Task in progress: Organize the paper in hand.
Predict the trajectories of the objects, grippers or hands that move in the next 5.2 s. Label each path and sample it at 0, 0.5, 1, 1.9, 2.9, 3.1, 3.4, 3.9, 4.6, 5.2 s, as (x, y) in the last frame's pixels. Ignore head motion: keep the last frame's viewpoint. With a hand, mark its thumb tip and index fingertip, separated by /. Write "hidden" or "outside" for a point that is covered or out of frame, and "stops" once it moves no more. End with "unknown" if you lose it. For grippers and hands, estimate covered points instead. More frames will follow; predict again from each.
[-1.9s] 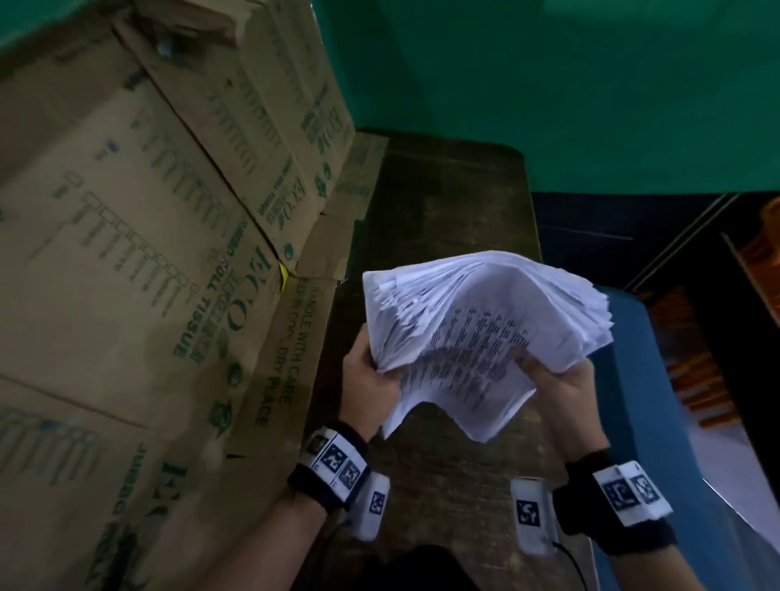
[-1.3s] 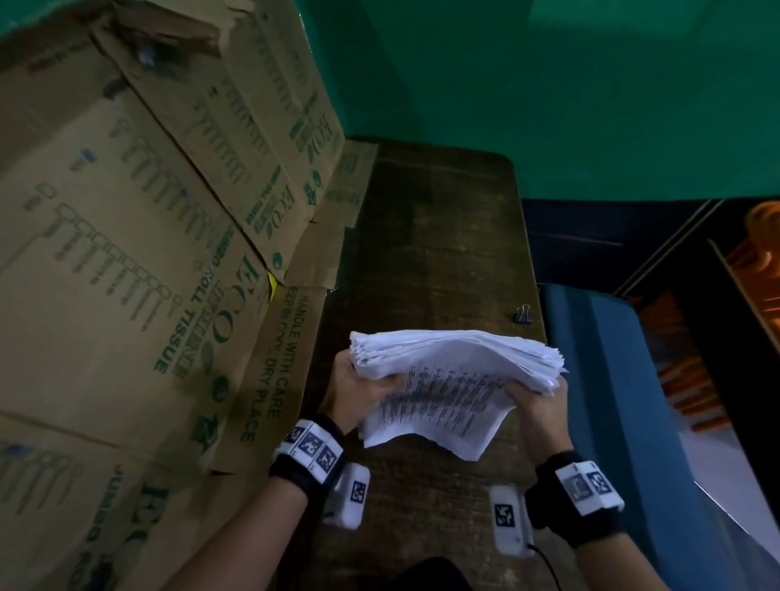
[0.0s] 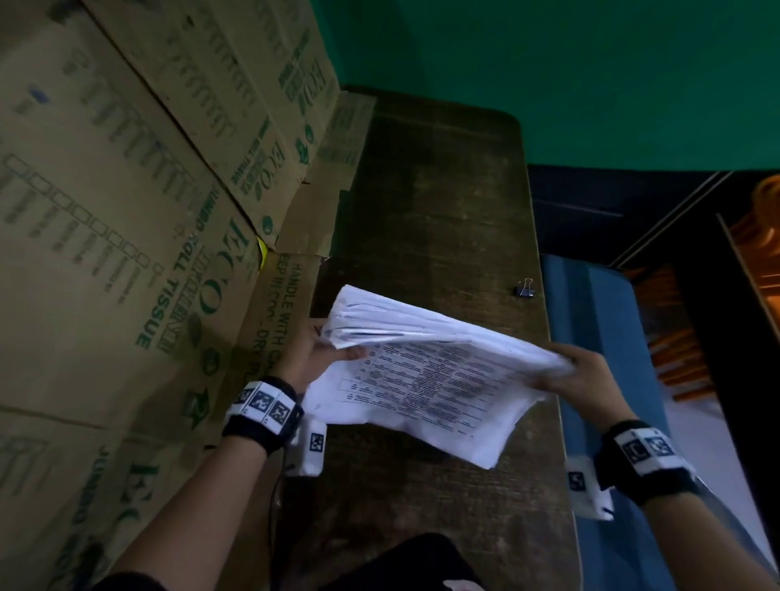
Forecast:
stack of printed white paper: (429, 375) (431, 369) (432, 363) (456, 344) (465, 308) (449, 329) (443, 325) (446, 333) (439, 351) (436, 334)

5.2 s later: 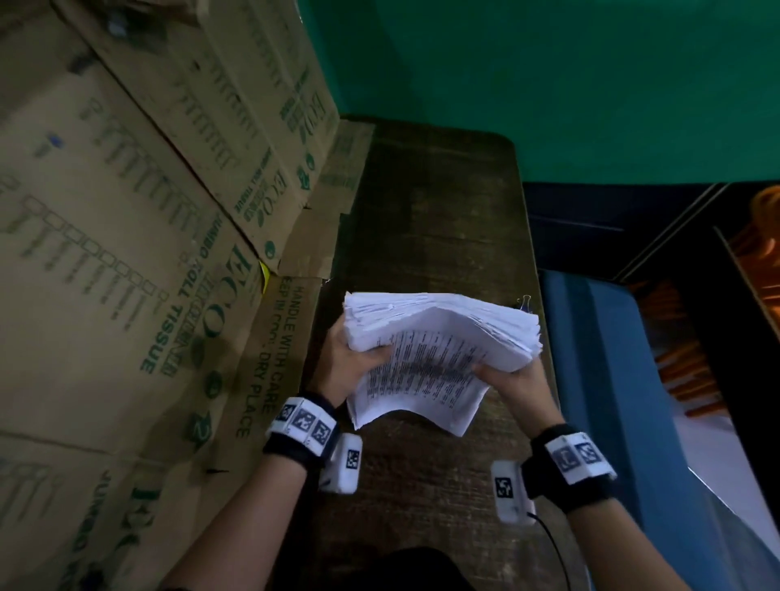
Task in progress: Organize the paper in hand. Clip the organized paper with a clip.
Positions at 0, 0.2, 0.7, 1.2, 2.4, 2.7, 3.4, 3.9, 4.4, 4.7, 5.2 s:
stack of printed white paper: (433, 353) (440, 352) (441, 363) (439, 364) (441, 367) (425, 428) stops
black binder clip: (524, 305) (524, 305) (524, 305) (524, 305) (524, 305) (524, 305) (524, 305) (514, 305) (455, 317) (435, 337) (432, 341)
left hand: (395, 349)/(379, 319) (390, 350)/(380, 322) (388, 417)/(374, 370) (383, 418)/(373, 375) (395, 328)/(382, 302) (381, 382)/(379, 366) (387, 343)/(381, 333) (384, 343)/(385, 333) (389, 340)/(386, 322) (395, 364)/(386, 328) (399, 363)/(390, 330)
right hand: (475, 366)/(484, 330) (478, 361)/(489, 334) (494, 365)/(503, 340) (489, 371)/(493, 345) (494, 351)/(498, 322) (468, 390)/(468, 377) (478, 334)/(503, 330) (517, 306)/(522, 303) (463, 318)/(462, 314) (443, 342)/(439, 334) (440, 338)/(434, 338)

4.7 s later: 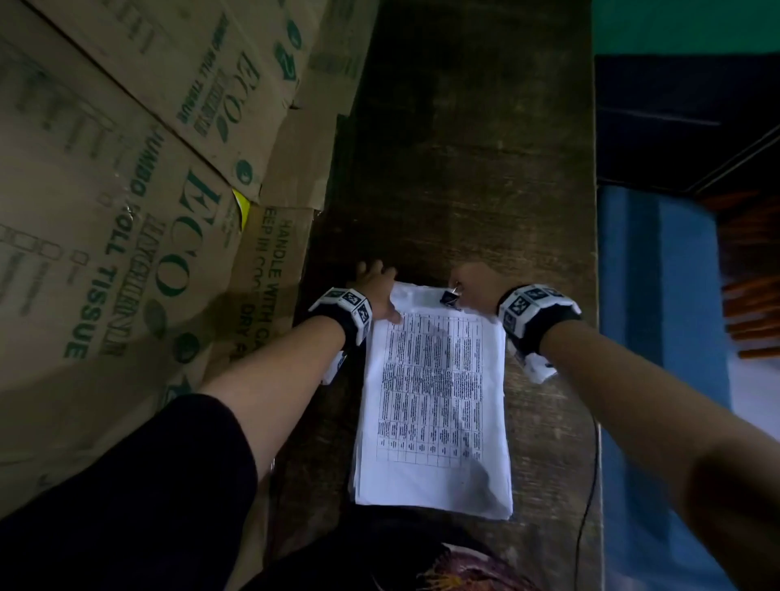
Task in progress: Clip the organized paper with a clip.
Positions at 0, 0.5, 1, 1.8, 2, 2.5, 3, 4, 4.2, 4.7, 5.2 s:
stack of printed white paper: (433, 397) (434, 398) (433, 398) (431, 404) (430, 403) (429, 404) (430, 393) (513, 301) (511, 306) (527, 255) (538, 222)
black binder clip: (450, 296) (445, 301) (451, 276) (448, 289) (448, 291) (454, 294) (459, 283) (520, 217) (520, 224) (538, 181) (550, 154)
left hand: (399, 323)/(391, 275) (404, 322)/(397, 277) (413, 311)/(408, 287) (422, 311)/(421, 293) (418, 310)/(410, 277) (422, 306)/(416, 297) (413, 352)/(401, 325) (467, 340)/(454, 286) (458, 344)/(449, 294) (477, 316)/(477, 279) (502, 294)/(492, 253)
right hand: (460, 299)/(456, 287) (456, 293)/(450, 292) (460, 279)/(467, 275) (450, 289)/(445, 275) (459, 284)/(454, 286) (448, 334)/(456, 280) (452, 317)/(445, 300) (540, 348)/(559, 335) (547, 359)/(587, 331) (536, 335)/(547, 295) (546, 299)/(555, 262)

